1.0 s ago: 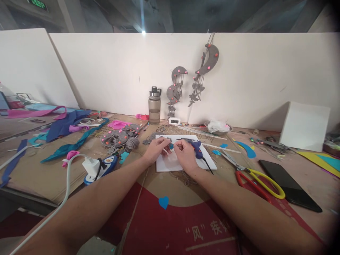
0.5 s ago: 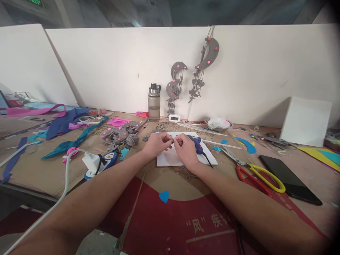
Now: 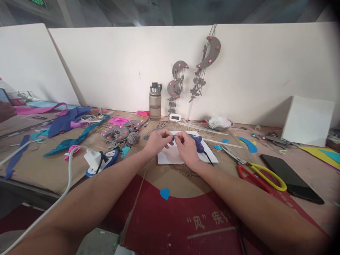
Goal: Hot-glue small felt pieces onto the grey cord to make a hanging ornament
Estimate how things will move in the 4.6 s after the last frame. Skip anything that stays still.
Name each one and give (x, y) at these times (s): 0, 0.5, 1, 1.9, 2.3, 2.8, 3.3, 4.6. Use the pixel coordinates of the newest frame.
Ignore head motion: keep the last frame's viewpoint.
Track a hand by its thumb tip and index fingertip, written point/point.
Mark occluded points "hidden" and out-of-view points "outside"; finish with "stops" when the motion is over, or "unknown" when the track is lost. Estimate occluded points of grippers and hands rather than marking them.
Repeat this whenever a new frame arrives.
blue hot glue gun: (198, 142) (198, 142) (198, 142) (196, 142) (195, 141) (195, 141) (195, 141) (191, 135)
small blue and grey felt piece: (174, 137) (174, 138) (164, 131) (163, 125) (157, 115) (156, 121) (159, 125) (168, 132)
grey cord: (188, 173) (188, 173) (188, 173) (188, 173) (186, 173) (178, 177) (174, 181) (177, 180)
left hand: (173, 137)/(172, 138) (175, 138)/(173, 139) (166, 128)/(164, 131) (163, 123)/(162, 125) (156, 113)/(157, 115) (155, 120)/(155, 122) (157, 122)/(158, 124) (169, 130)/(167, 132)
right hand: (176, 137)/(175, 139) (177, 138)/(176, 138) (169, 151)/(167, 154) (200, 136)/(201, 136) (181, 151)/(180, 140) outside/(163, 241) (184, 160)/(179, 156) (189, 144)/(188, 140)

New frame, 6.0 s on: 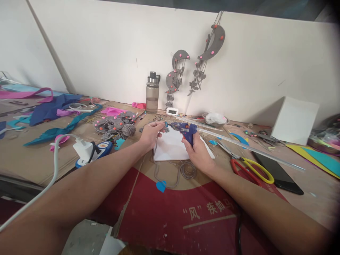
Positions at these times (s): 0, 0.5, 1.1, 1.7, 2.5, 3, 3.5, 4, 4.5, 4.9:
blue hot glue gun: (188, 131) (188, 131) (187, 131) (189, 131) (195, 134) (202, 138) stops
left hand: (167, 123)/(165, 125) (168, 125)/(167, 128) (168, 125)/(167, 128) (168, 125)/(166, 127) (170, 126)/(168, 127) (168, 125)/(170, 123) (167, 124)/(169, 124) (170, 124)/(169, 126) (171, 125)/(170, 126) (171, 126)/(172, 128)
right hand: (185, 140)/(187, 130) (185, 139)/(187, 131) (184, 140)/(186, 131) (186, 140)/(187, 130) (196, 137)/(201, 142) (168, 126)/(174, 124) (173, 127)/(174, 124) (175, 123)/(174, 126) stops

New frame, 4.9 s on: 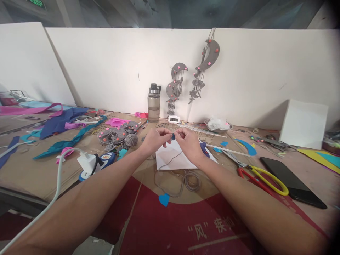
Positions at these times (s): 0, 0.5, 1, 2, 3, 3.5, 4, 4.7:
left hand: (172, 136)/(173, 137) (170, 138)/(172, 139) (167, 135)/(167, 136) (171, 134)/(169, 135) (170, 134)/(168, 137) (169, 129)/(168, 136) (170, 136)/(170, 137) (174, 138)/(173, 140)

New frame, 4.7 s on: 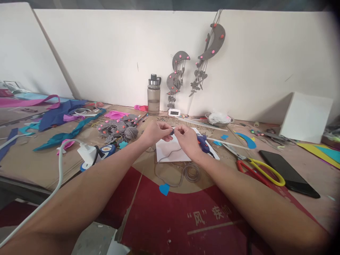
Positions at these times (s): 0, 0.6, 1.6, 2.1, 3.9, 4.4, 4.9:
blue hot glue gun: (203, 143) (203, 143) (197, 137) (193, 122) hidden (186, 130) (186, 130)
small blue and grey felt piece: (173, 132) (161, 121) (166, 124) (166, 129) (165, 124) stops
left hand: (174, 131)/(173, 132) (160, 119)/(160, 121) (167, 122)/(164, 125) (167, 126)/(164, 128) (166, 122)/(164, 125) stops
right hand: (176, 131)/(175, 133) (168, 131)/(164, 133) (198, 141)/(204, 141) (187, 131)/(190, 124) unknown

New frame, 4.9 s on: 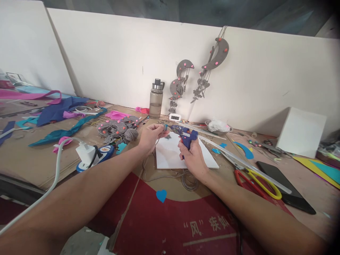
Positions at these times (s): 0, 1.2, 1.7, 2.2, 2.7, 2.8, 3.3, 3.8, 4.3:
blue hot glue gun: (188, 137) (201, 146) stops
small blue and grey felt piece: (166, 127) (171, 132) (171, 132) (172, 131) (173, 132) (173, 132) (173, 133) (174, 135) (174, 136)
left hand: (166, 126)/(164, 128) (170, 131)/(171, 130) (167, 130)/(170, 130) (170, 130)/(170, 132) (172, 132)/(171, 134) (172, 132)/(171, 134) (172, 132)/(171, 135) (175, 132)/(175, 136) (173, 135)/(173, 138)
right hand: (181, 142)/(182, 140) (174, 133)/(180, 130) (173, 131)/(175, 133) (175, 133)/(176, 135) (177, 132)/(178, 136) (177, 132)/(178, 136) (177, 132)/(178, 133) (179, 132)/(177, 134) (177, 135)/(176, 138)

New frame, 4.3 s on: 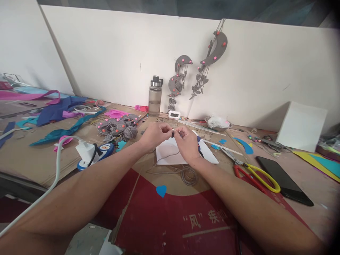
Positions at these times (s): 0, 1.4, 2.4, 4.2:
blue hot glue gun: (199, 142) (199, 142) (199, 142) (181, 131)
small blue and grey felt piece: (173, 133) (170, 132) (163, 122) (164, 127)
left hand: (172, 132)/(172, 135) (168, 132)/(169, 134) (162, 120)/(160, 123) (164, 126)/(163, 129)
right hand: (176, 131)/(175, 134) (176, 131)/(175, 132) (168, 132)/(167, 136) (178, 139)/(180, 133)

